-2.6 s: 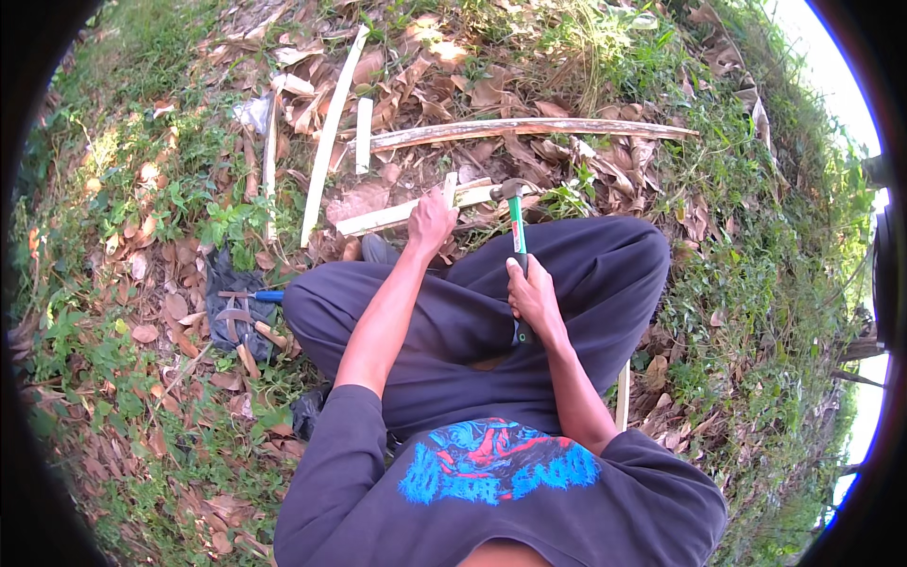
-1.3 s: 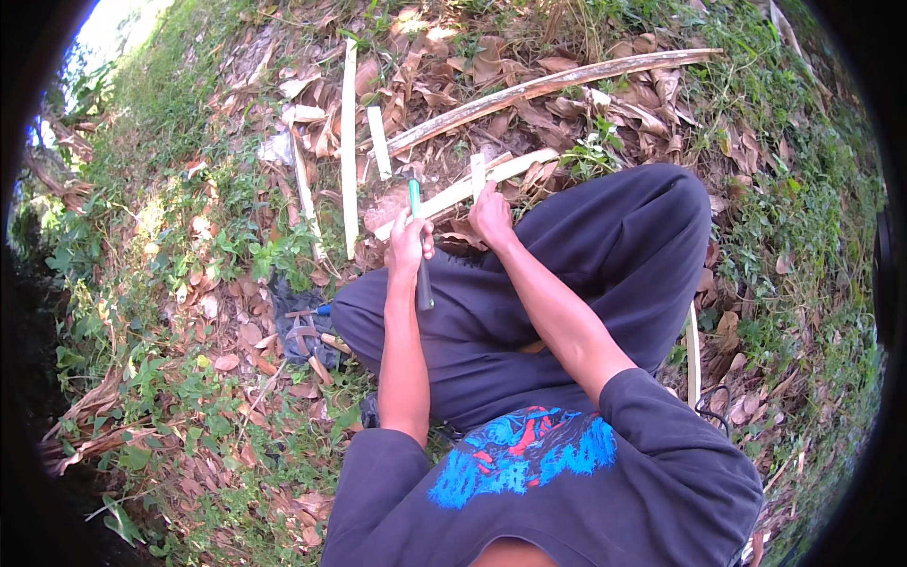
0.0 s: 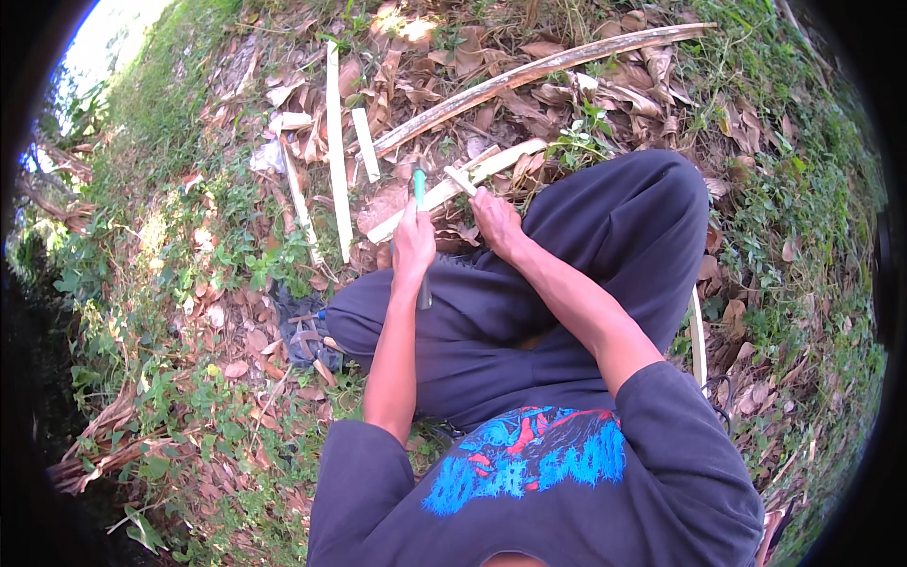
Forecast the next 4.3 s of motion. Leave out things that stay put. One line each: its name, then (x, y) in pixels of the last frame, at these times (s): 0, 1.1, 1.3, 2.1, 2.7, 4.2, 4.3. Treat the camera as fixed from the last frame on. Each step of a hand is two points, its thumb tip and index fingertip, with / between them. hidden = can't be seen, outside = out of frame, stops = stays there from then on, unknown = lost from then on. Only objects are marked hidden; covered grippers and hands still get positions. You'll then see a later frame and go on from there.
left hand: (423, 206)/(421, 203) (427, 222)/(429, 221) (408, 212)/(412, 213) (421, 212)/(423, 219) (441, 211)/(438, 218) (437, 212)/(432, 216) (428, 205)/(424, 212)
right hand: (471, 198)/(483, 201) (479, 195)/(488, 193) (483, 173)/(483, 173) (476, 196)/(481, 195) stops

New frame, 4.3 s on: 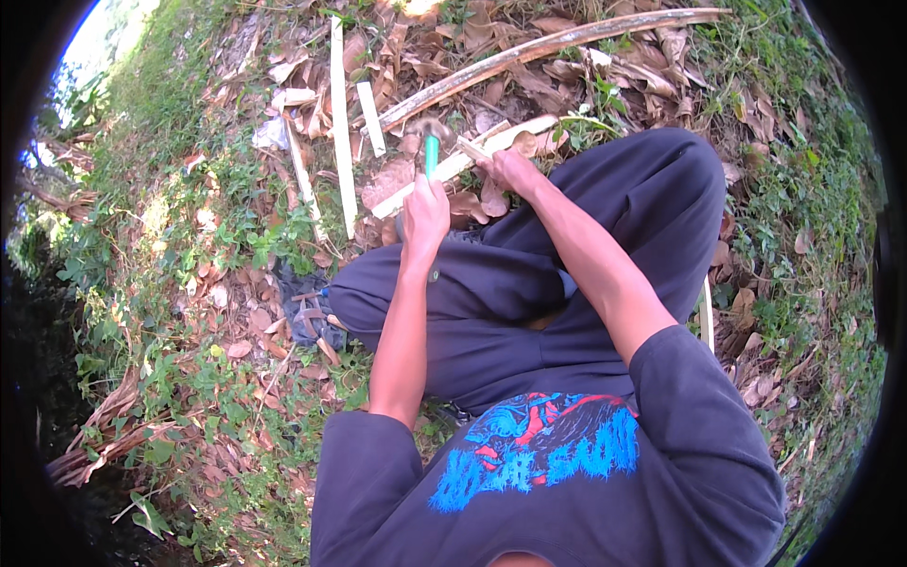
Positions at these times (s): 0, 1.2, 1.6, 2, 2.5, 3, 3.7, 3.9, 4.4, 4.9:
hammer with green and black handle: (431, 190) (432, 189) (435, 170) (392, 205) (398, 210) (408, 195) (431, 182) (431, 180) (432, 179) (435, 171)
left hand: (434, 178)/(430, 185) (436, 175)/(433, 185) (440, 164)/(438, 172) (389, 193)/(399, 202) (402, 197)/(408, 205) (408, 185)/(411, 192) (440, 183)/(433, 181) (443, 175)/(436, 174) (437, 174)/(434, 176) (432, 163)/(434, 173)
right hand: (483, 165)/(485, 166) (474, 164)/(492, 178) (478, 163)/(487, 176) (477, 144)/(479, 167) (489, 135)/(484, 159) (494, 168)/(498, 176) (494, 168)/(498, 181) stops

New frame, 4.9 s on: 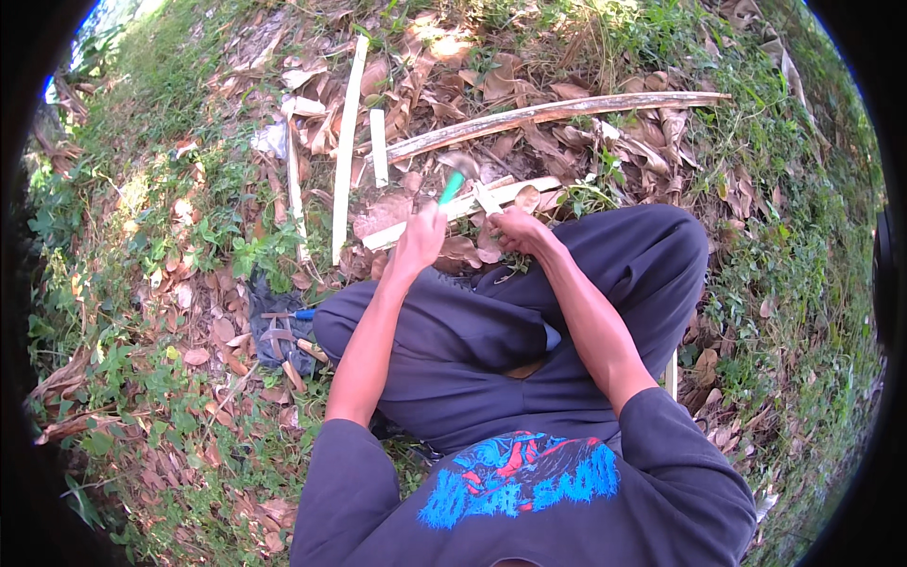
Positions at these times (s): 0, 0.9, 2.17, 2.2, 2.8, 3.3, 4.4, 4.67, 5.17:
hammer with green and black handle: (437, 213) (431, 209) (433, 226) (430, 228) (420, 227) (426, 234) stops
short pale wood strip: (490, 207) (492, 204) (512, 181) (513, 184) (564, 161) (681, 183) (656, 198) (618, 196) (573, 192)
short pale wood strip: (378, 147) (378, 147) (378, 147) (378, 147) (378, 147) (371, 147) (379, 171) (407, 153) (500, 192)
left hand: (436, 204)/(434, 215) (436, 196)/(435, 210) (450, 224)/(439, 221) (450, 224)/(438, 221) (451, 215)/(443, 210) (388, 163)/(381, 165) (340, 163)/(338, 155) (351, 161)/(352, 155) (457, 188)/(463, 187)
right hand: (491, 219)/(492, 234) (493, 217)/(494, 233) (514, 178)/(500, 197) (515, 181)/(499, 198) (562, 168)/(557, 178) (668, 189)/(670, 199) (633, 201)/(640, 209) (594, 198)/(591, 191) (550, 196)/(544, 170)

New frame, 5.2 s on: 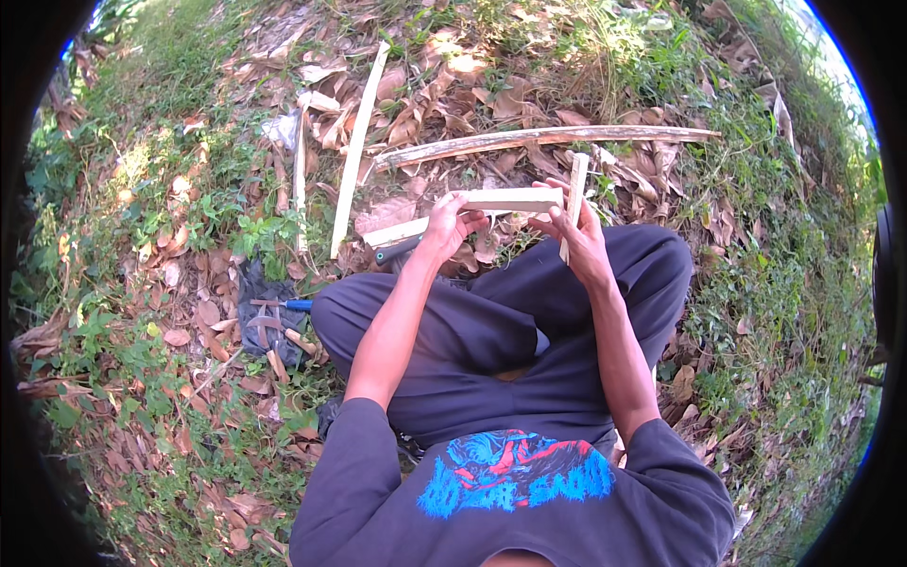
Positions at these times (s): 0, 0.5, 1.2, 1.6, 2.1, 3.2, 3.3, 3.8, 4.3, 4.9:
short pale wood strip: (574, 206) (575, 204) (566, 198) (554, 183) (549, 184) (548, 205) (543, 208) stops
short pale wood strip: (507, 200) (537, 207) (505, 206) (516, 201) (521, 206) (519, 220) (513, 223) (502, 231) stops
left hand: (463, 195)/(469, 196) (458, 234)/(453, 216) (509, 223)/(502, 204) (515, 220)/(507, 195) (519, 223)/(513, 197) (531, 232)/(520, 199) (533, 230)/(518, 192) (522, 231)/(519, 203) (521, 229)/(514, 208) (523, 231)/(516, 211)
right hand: (554, 207)/(549, 184) (548, 210)/(550, 189) (545, 215)/(551, 203) (556, 185)/(556, 194) (553, 183)/(557, 201) (549, 206)/(560, 193) (547, 210)/(556, 197) (534, 212)/(536, 201) stops

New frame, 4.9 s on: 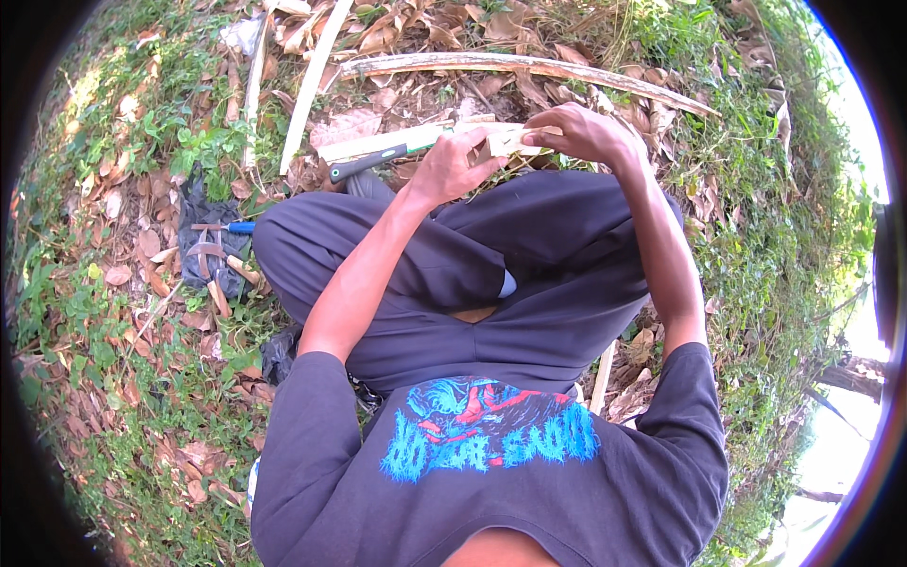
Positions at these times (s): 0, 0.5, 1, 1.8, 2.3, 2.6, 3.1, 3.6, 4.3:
short pale wood strip: (524, 140) (512, 144) (504, 134) (511, 125) (505, 121) (506, 122) (489, 130) (477, 131) (470, 126)
short pale wood strip: (482, 153) (475, 167) (462, 161) (463, 155) (457, 153) (458, 146) (455, 146) (459, 158) (461, 156)
left hand: (507, 161)/(500, 137) (505, 162)/(495, 140) (493, 151)/(486, 134) (483, 147)/(477, 133) (476, 139)/(470, 128) (484, 140)/(477, 128) (481, 146)/(478, 131) (444, 143)/(455, 128) (467, 141)/(459, 123)
right hand: (524, 140)/(530, 128) (513, 148)/(516, 135) (514, 124)/(519, 92) (465, 173)/(472, 153) (471, 167)/(479, 155) (513, 139)/(518, 122) (488, 140)/(475, 120) (475, 138)/(462, 122) (482, 130)/(471, 111)

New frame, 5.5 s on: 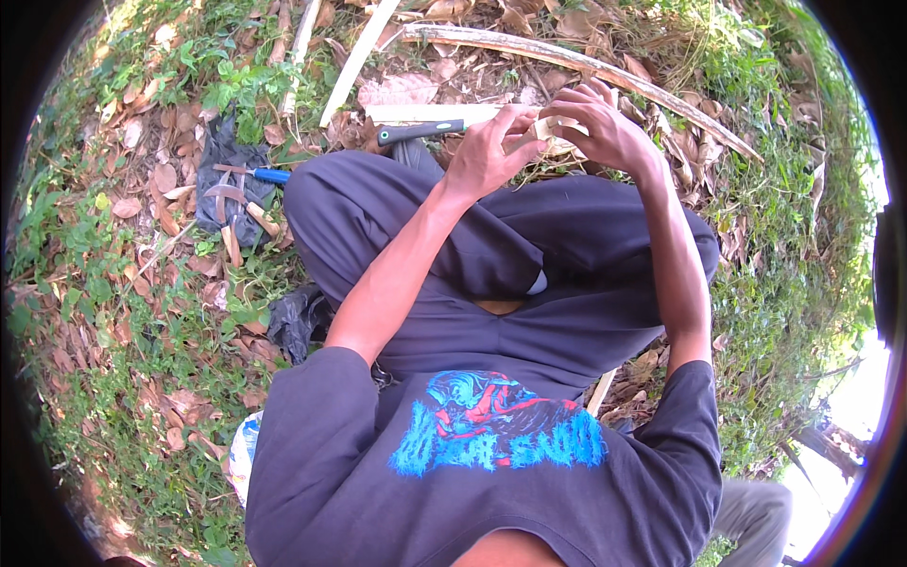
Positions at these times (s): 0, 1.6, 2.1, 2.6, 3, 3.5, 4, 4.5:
short pale wood strip: (556, 126) (538, 128) (571, 111) (583, 127) (585, 125) (620, 43) (564, 9) (543, 53)
short pale wood strip: (539, 146) (521, 141) hidden hidden hidden (554, 82) (510, 50) hidden
left hand: (547, 147)/(534, 113) (527, 150)/(517, 134) (537, 145)/(528, 132) (545, 155)/(539, 137) (549, 152)/(542, 134) (567, 53)/(562, 39) (507, 23)/(507, 5) (498, 60)/(498, 43)
right hand: (556, 131)/(546, 115) (538, 144)/(520, 134) (569, 145)/(583, 132) (548, 158)/(544, 135) (556, 142)/(539, 125) (580, 57)/(560, 56) (514, 33)/(517, 11) (501, 73)/(500, 69)

